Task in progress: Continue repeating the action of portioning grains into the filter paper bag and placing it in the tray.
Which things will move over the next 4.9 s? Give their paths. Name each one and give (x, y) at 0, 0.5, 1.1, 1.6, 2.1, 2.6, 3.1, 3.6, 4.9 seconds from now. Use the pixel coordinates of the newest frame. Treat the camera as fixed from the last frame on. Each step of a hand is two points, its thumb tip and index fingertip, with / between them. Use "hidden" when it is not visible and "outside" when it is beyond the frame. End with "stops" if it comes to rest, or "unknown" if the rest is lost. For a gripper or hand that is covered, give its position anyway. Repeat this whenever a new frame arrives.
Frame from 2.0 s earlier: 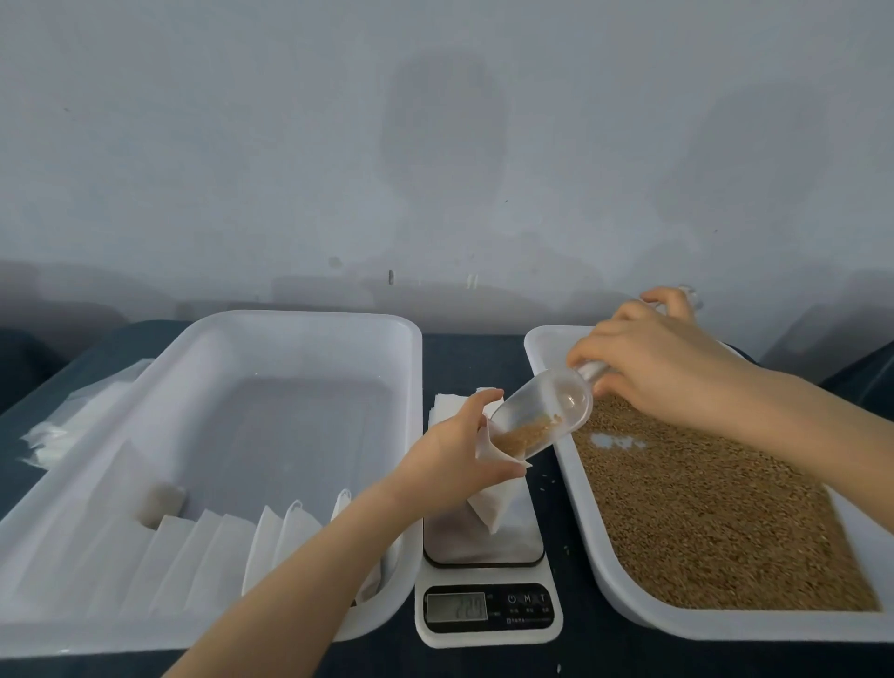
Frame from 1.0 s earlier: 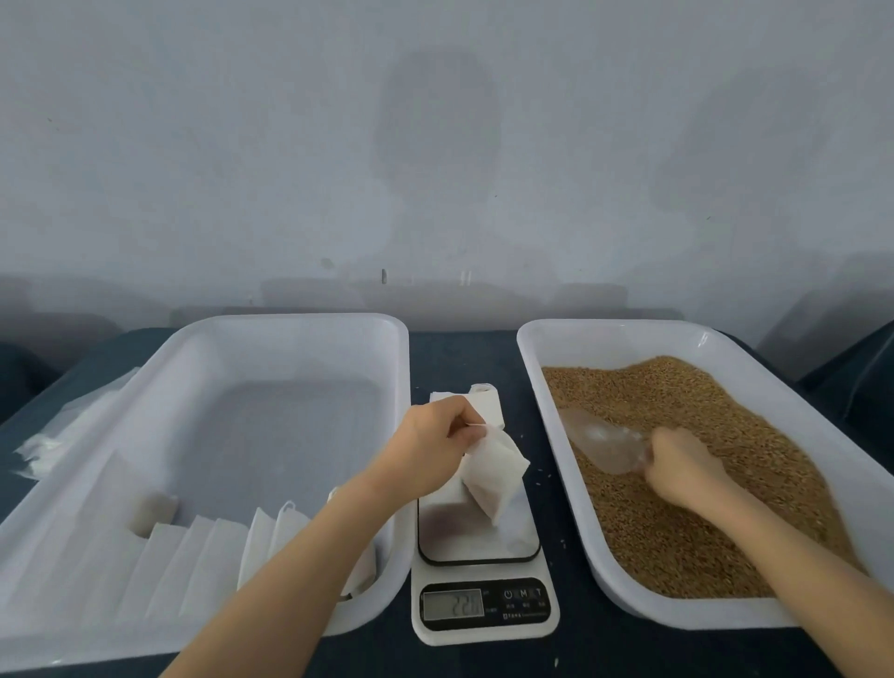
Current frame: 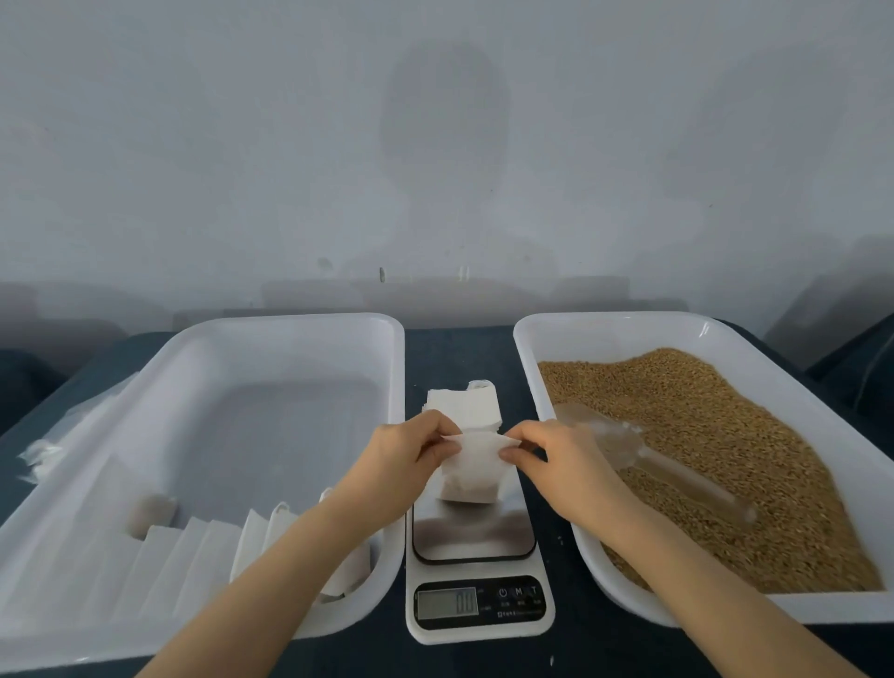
white filter paper bag: (474, 467) (476, 462) (476, 462) (478, 463) (479, 475) (482, 490) (235, 422) (158, 493) (155, 491)
white filter paper bag: (464, 407) (464, 407) (464, 407) (464, 407) (464, 407) (464, 407) (464, 407) (464, 407) (474, 378)
left hand: (454, 443)/(456, 441) (459, 453)/(462, 430) (460, 450)/(463, 429) (470, 459)/(462, 431) (464, 457)/(475, 458) (488, 470)/(482, 465) (223, 398)/(218, 418) (135, 498)/(123, 508) (449, 385)/(447, 379)
right hand: (498, 445)/(497, 447) (506, 437)/(498, 425) (507, 437)/(499, 425) (490, 453)/(489, 420) (489, 455)/(494, 452) (488, 457)/(481, 459) (513, 419)/(494, 415) (518, 421)/(498, 418) (509, 432)/(491, 437)

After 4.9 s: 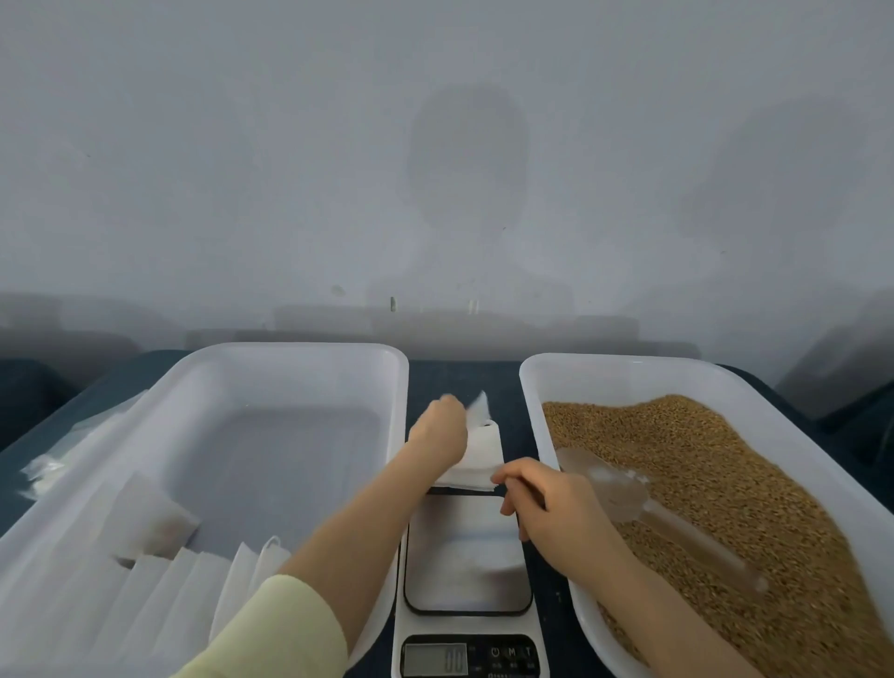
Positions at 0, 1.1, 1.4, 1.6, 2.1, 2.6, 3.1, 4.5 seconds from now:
white filter paper bag: (476, 417) (498, 522) (512, 528) (502, 489) (469, 464) (473, 465) (460, 455) (472, 473)
left hand: (451, 421)/(450, 415) (483, 479)/(497, 496) (494, 500)/(502, 508) (488, 487)/(489, 499) (491, 484)/(488, 498) (491, 482)/(493, 501) (491, 484)/(483, 500) (416, 419)/(426, 446)
right hand: (508, 478)/(490, 482) (509, 465)/(501, 480) (502, 468)/(495, 458) (517, 455)/(521, 434) (470, 506)/(465, 483) (491, 490)/(474, 498) (503, 491)/(485, 481) (509, 474)/(508, 493)

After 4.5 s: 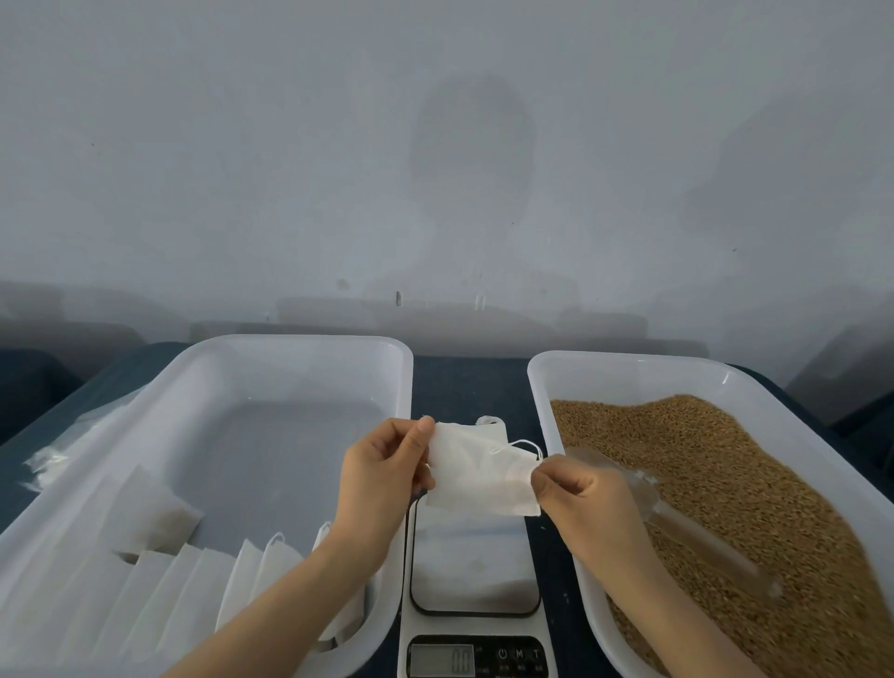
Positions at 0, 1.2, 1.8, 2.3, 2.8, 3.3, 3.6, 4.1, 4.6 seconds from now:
clear plastic scoop: hidden (608, 482) (640, 486) (656, 555) (641, 514) (642, 502) (655, 480) (636, 476) (609, 486)
white filter paper bag: (482, 472) (492, 504) (494, 512) stops
left hand: (425, 417)/(434, 445) (517, 525)/(503, 467) (515, 529)/(502, 469) (514, 531)/(502, 470) (513, 531)/(501, 470) (514, 532)/(501, 469) stops
right hand: (520, 474)/(520, 494) (615, 463)/(618, 449) (649, 500)/(667, 504) (629, 552)/(643, 539) (645, 507)/(658, 521) (639, 510)/(661, 520) (662, 495)/(676, 498) (655, 505)/(648, 468) (622, 500)/(614, 460)

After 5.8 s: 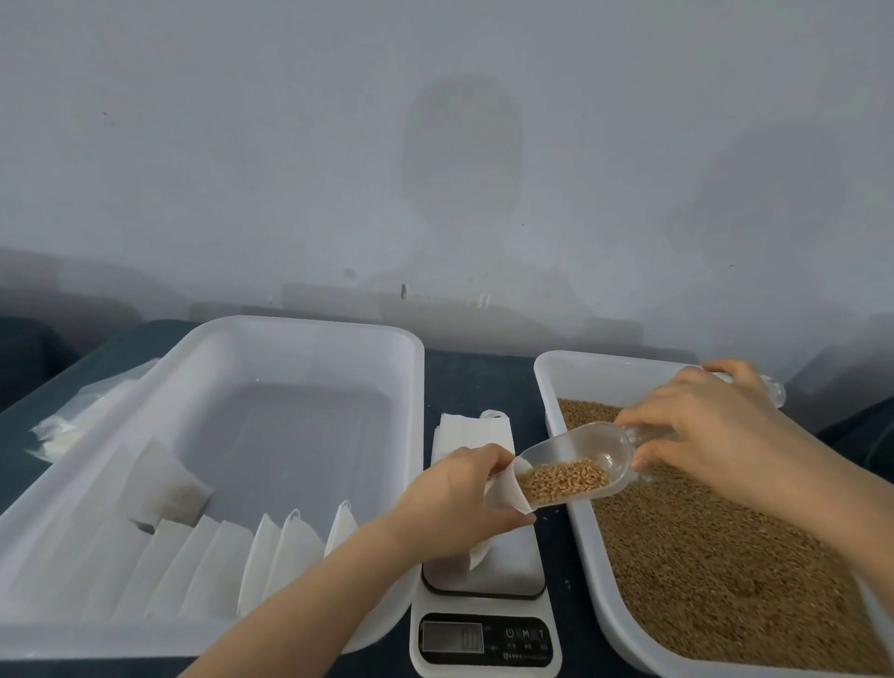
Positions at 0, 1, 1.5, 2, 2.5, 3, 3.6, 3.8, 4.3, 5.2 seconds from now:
clear plastic scoop: (608, 454) (603, 458) (617, 469) (644, 461) (634, 502) (705, 556) (705, 556) (705, 556) (705, 556) (656, 505)
left hand: (535, 510)/(521, 462) (533, 514)/(520, 465) (530, 511)/(516, 466) (524, 501)/(511, 460) (524, 503)/(510, 462) (524, 509)/(520, 460) (485, 459)/(494, 433) (475, 463)/(481, 437) (472, 478)/(477, 450) (475, 477)/(477, 450)
right hand: (608, 448)/(597, 417) (612, 450)/(595, 414) (626, 476)/(617, 449) (651, 488)/(655, 472) (640, 520)/(658, 516) (502, 492)/(496, 492) (533, 467)/(520, 461) (526, 472)/(508, 465) (588, 470)/(580, 434) (662, 515)/(674, 518)

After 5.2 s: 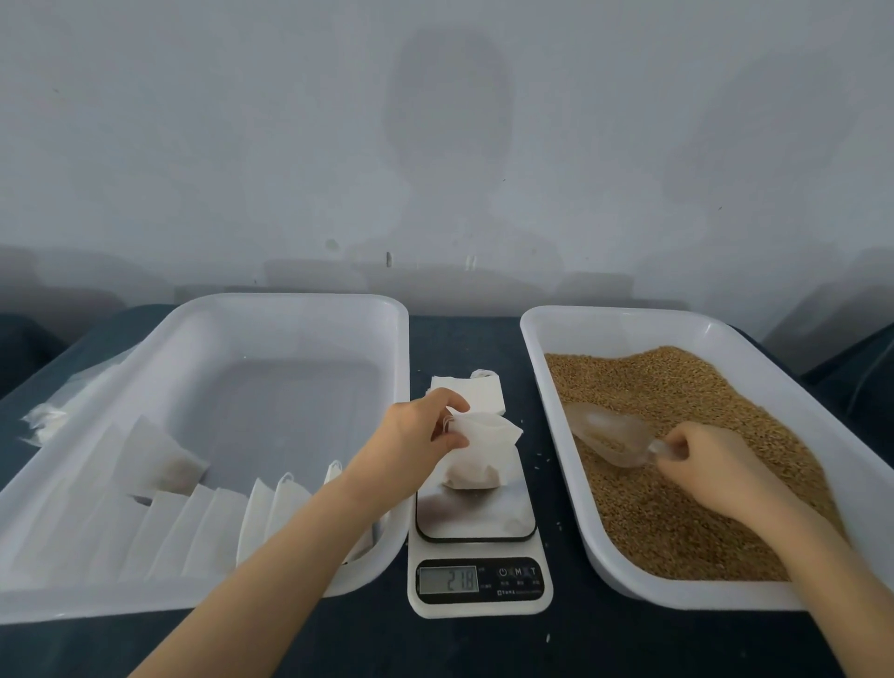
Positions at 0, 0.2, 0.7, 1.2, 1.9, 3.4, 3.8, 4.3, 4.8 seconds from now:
clear plastic scoop: (636, 442) (648, 439) (638, 447) (664, 445) (678, 450) (549, 374) (536, 369) (641, 412) (647, 447)
left hand: (463, 432)/(464, 406) (463, 431)/(464, 404) (461, 430)/(464, 404) (461, 432)/(463, 407) (455, 426)/(457, 420) (464, 431)/(470, 434) (464, 428)/(469, 432) (458, 416)/(469, 398) (456, 414)/(466, 398)
right hand: (649, 455)/(661, 457) (670, 460)/(680, 455) (649, 467)/(650, 456) (685, 464)/(684, 459) (712, 477)/(699, 455) (580, 342)/(554, 337) (637, 377)/(575, 343) (659, 435)/(668, 440) (504, 427)/(511, 400)

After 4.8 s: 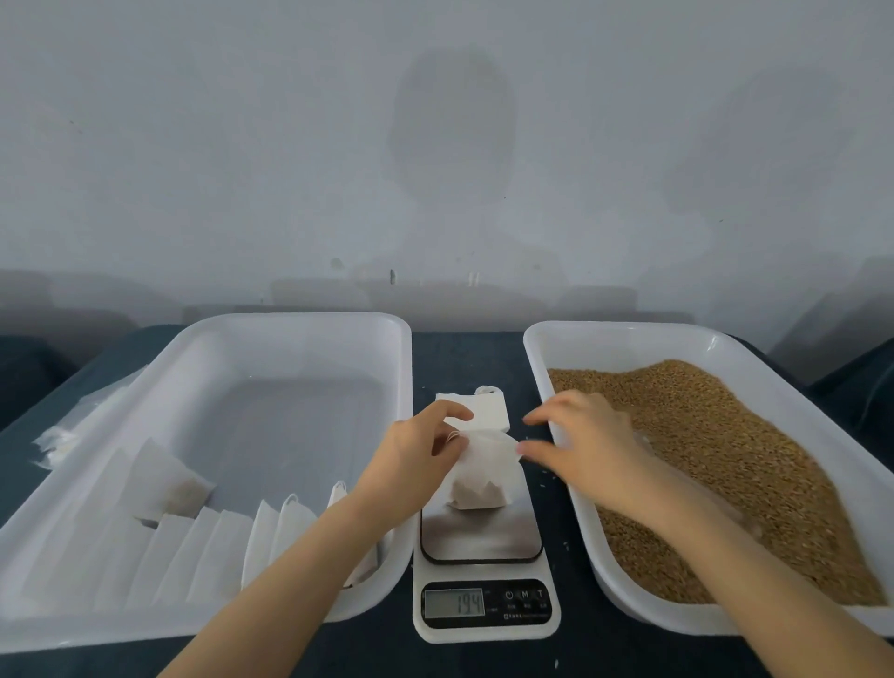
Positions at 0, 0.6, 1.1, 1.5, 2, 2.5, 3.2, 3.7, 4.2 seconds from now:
left hand: (459, 433)/(470, 417) (437, 419)/(455, 401) (441, 426)/(459, 405) (446, 437)/(467, 413) (443, 431)/(465, 412) (443, 431)/(465, 412) (444, 431)/(464, 412) (486, 455)/(480, 440) (492, 459)/(472, 471)
right hand: (508, 445)/(515, 418) (496, 430)/(492, 427) (494, 437)/(491, 438) (491, 441)/(487, 437) (490, 436)/(491, 430) (491, 435)/(491, 429) (490, 436)/(491, 430) (494, 441)/(485, 438) (495, 439)/(489, 451)

